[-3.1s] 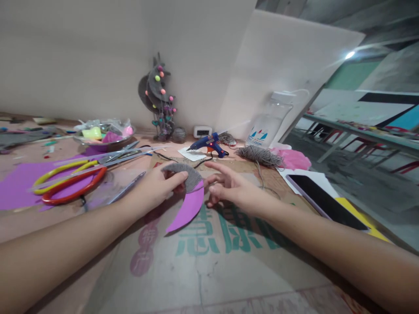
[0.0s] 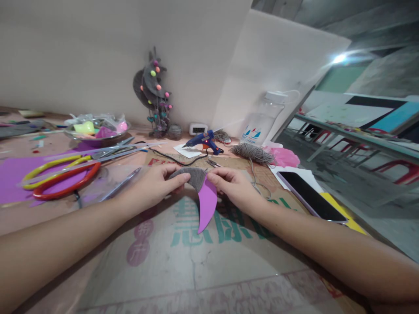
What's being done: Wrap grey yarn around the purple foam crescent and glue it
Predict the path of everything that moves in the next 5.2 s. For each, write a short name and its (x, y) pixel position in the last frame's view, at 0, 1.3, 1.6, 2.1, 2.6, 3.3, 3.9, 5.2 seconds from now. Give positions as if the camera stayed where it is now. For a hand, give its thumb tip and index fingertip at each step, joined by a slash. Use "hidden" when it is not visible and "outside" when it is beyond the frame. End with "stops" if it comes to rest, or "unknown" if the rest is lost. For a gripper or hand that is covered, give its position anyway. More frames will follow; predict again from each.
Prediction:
left hand: (190, 176)/(180, 189) (190, 176)/(180, 188) (193, 179)/(182, 190) (192, 178)/(192, 172) (193, 184)/(194, 185) (187, 183)/(189, 185) (188, 183)/(186, 187) (189, 174)/(180, 186)
right hand: (206, 176)/(206, 184) (203, 178)/(209, 192) (198, 185)/(209, 195) (201, 179)/(206, 191) (202, 180)/(205, 190) (200, 180)/(205, 191) (200, 182)/(205, 192) (210, 167)/(214, 186)

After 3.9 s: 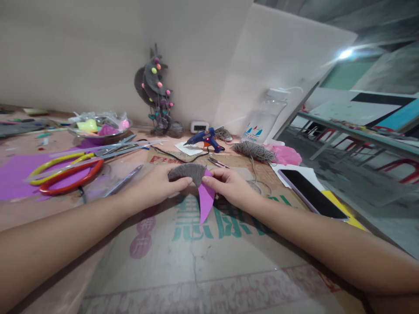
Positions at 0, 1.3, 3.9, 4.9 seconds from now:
purple foam crescent partly wrapped in grey yarn: (202, 181) (202, 180) (190, 166) (189, 166)
blue hot glue gun: (205, 139) (205, 139) (223, 126) (227, 181)
grey yarn strand: (208, 171) (210, 168) (183, 188) (183, 188)
left hand: (189, 179)/(187, 184) (190, 170)/(181, 183) (182, 161)/(178, 175) (181, 160)/(175, 174)
right hand: (201, 179)/(206, 188) (211, 164)/(215, 183) (215, 136)/(212, 139) (215, 190)/(221, 187)

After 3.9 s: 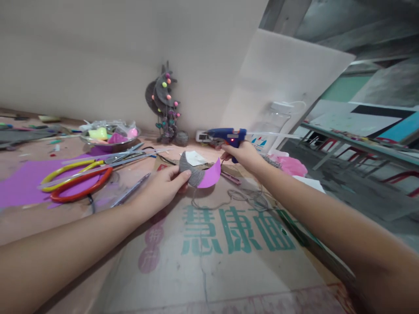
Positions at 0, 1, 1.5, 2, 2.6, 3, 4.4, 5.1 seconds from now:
blue hot glue gun: (229, 137) (236, 194) (235, 193) (235, 193) (235, 192) (236, 191) hidden (239, 181)
right hand: (221, 146)/(218, 149) (223, 203)/(229, 199) (222, 201)/(229, 199) unknown

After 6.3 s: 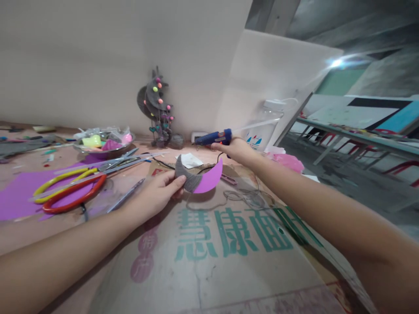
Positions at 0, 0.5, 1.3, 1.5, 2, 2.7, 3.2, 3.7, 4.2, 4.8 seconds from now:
purple foam crescent partly wrapped in grey yarn: (198, 183) (192, 175) (196, 184) (196, 186) (196, 192) (199, 194) (199, 197) stops
blue hot glue gun: (216, 138) (204, 147) stops
grey yarn strand: (189, 206) (189, 206) (192, 209) (197, 204) (205, 191) (211, 195) (211, 193) stops
left hand: (187, 177)/(182, 190) (185, 172)/(183, 184) (186, 187)/(192, 176) (194, 197)/(195, 177) (199, 203)/(196, 185) (199, 203)/(193, 188) (188, 184)/(193, 187) (198, 205)/(202, 188) (194, 205)/(203, 191) (194, 205)/(202, 194)
right hand: (212, 145)/(215, 148) (210, 153)/(215, 157) (203, 204)/(204, 208) (207, 197)/(203, 198) (215, 187)/(208, 183) (213, 190)/(208, 186) (213, 189)/(212, 191) (212, 190)/(215, 196) stops

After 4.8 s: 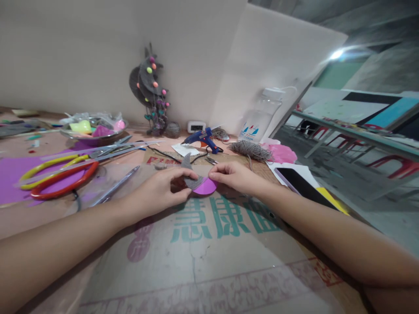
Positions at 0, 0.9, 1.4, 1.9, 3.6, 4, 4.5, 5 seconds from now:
grey yarn strand: (208, 177) (205, 183) (208, 174) (207, 173) (203, 181) (202, 182) (205, 180) (201, 183)
left hand: (190, 190)/(198, 181) (186, 177)/(196, 176) (184, 171)/(188, 173) (193, 181)/(200, 167) unknown
right hand: (207, 176)/(213, 182) (207, 179)/(207, 185) (214, 169)/(211, 170) (210, 174)/(210, 181) (205, 181)/(202, 181) (205, 180)/(206, 183) (211, 169)/(205, 163) (203, 181)/(201, 176)

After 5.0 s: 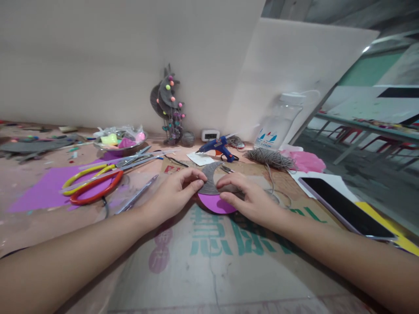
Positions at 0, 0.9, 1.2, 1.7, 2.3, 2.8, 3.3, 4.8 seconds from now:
purple foam crescent partly wrapped in grey yarn: (210, 193) (209, 191) (208, 189) (213, 181) (215, 183) (214, 185) (213, 187) (217, 192)
grey yarn strand: (219, 194) (225, 187) (220, 189) (224, 180) (225, 179) (224, 181) (223, 187) (225, 190)
left hand: (204, 182)/(206, 182) (201, 179)/(203, 181) (199, 177)/(202, 177) (203, 184)/(210, 172) (202, 184)/(212, 177) (206, 186)/(211, 177) (205, 184)/(207, 180) (205, 190)/(211, 186)
right hand: (221, 193)/(218, 188) (233, 178)/(227, 175) (221, 192)/(223, 194) (226, 183)/(229, 192) (226, 181)/(231, 192) (225, 183)/(229, 193) (225, 182)/(225, 187) (225, 184)/(217, 185)

